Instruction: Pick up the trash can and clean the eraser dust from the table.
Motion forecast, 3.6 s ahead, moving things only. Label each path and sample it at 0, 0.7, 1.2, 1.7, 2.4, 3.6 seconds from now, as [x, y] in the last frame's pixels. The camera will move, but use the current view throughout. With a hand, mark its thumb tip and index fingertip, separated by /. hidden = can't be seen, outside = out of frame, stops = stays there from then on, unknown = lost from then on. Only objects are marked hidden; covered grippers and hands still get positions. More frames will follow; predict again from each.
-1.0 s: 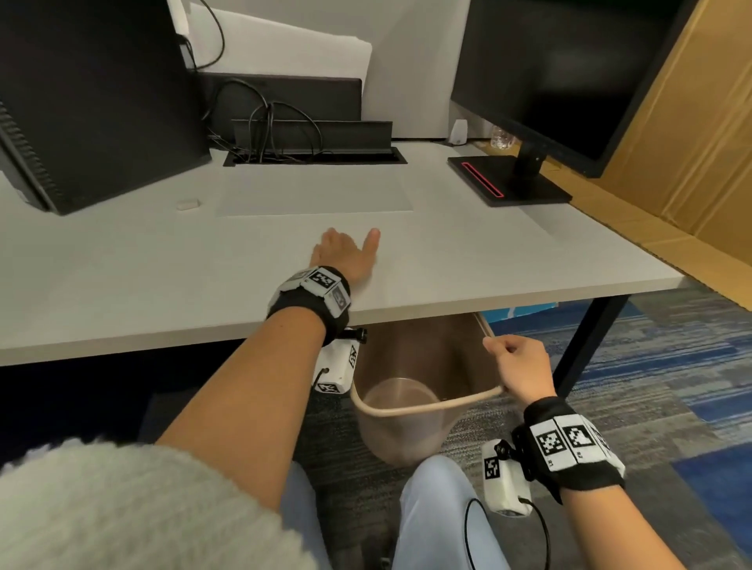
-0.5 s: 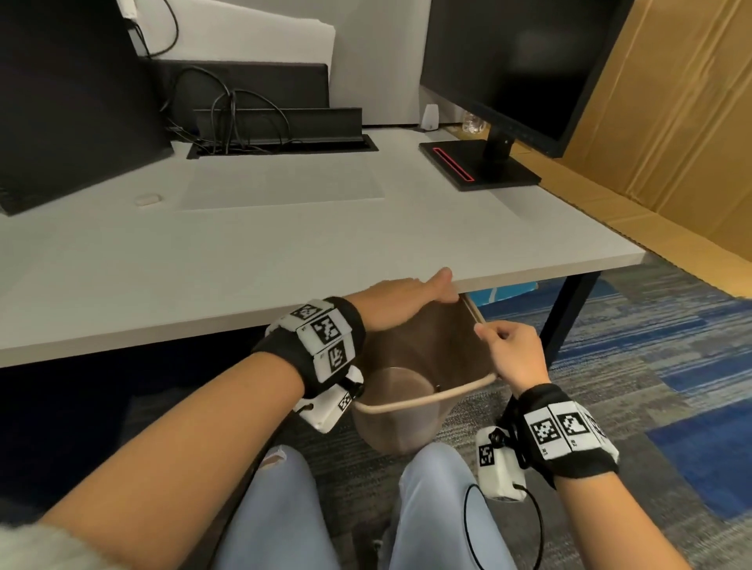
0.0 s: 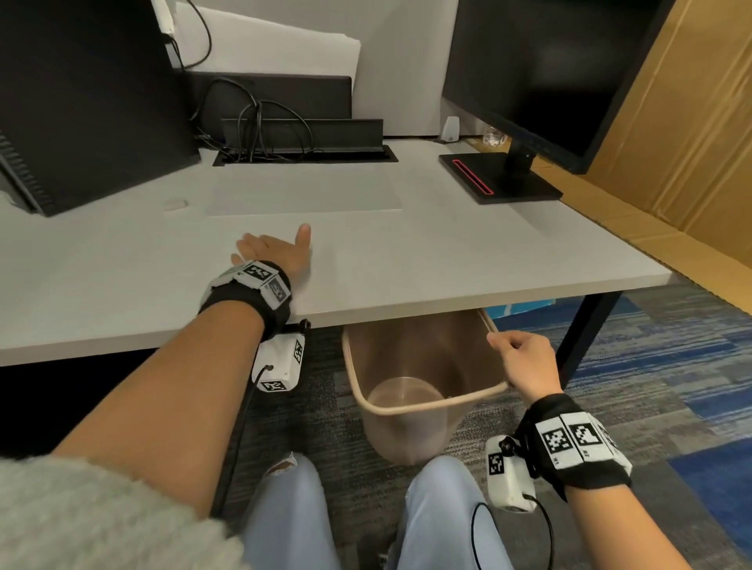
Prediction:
beige plastic trash can: [421, 381] [458, 374] [465, 376] [450, 382] [436, 395] [456, 453]
left hand: [308, 232]/[262, 239] [479, 241]/[457, 238] [507, 302]/[516, 317] [473, 337]/[470, 345] [397, 362]/[382, 373] [436, 426]/[417, 444]
right hand: [490, 330]/[486, 337] [527, 334]/[530, 356] [533, 342]/[528, 358] [517, 353]/[512, 367] [487, 400]/[494, 404] [489, 470]/[490, 466]

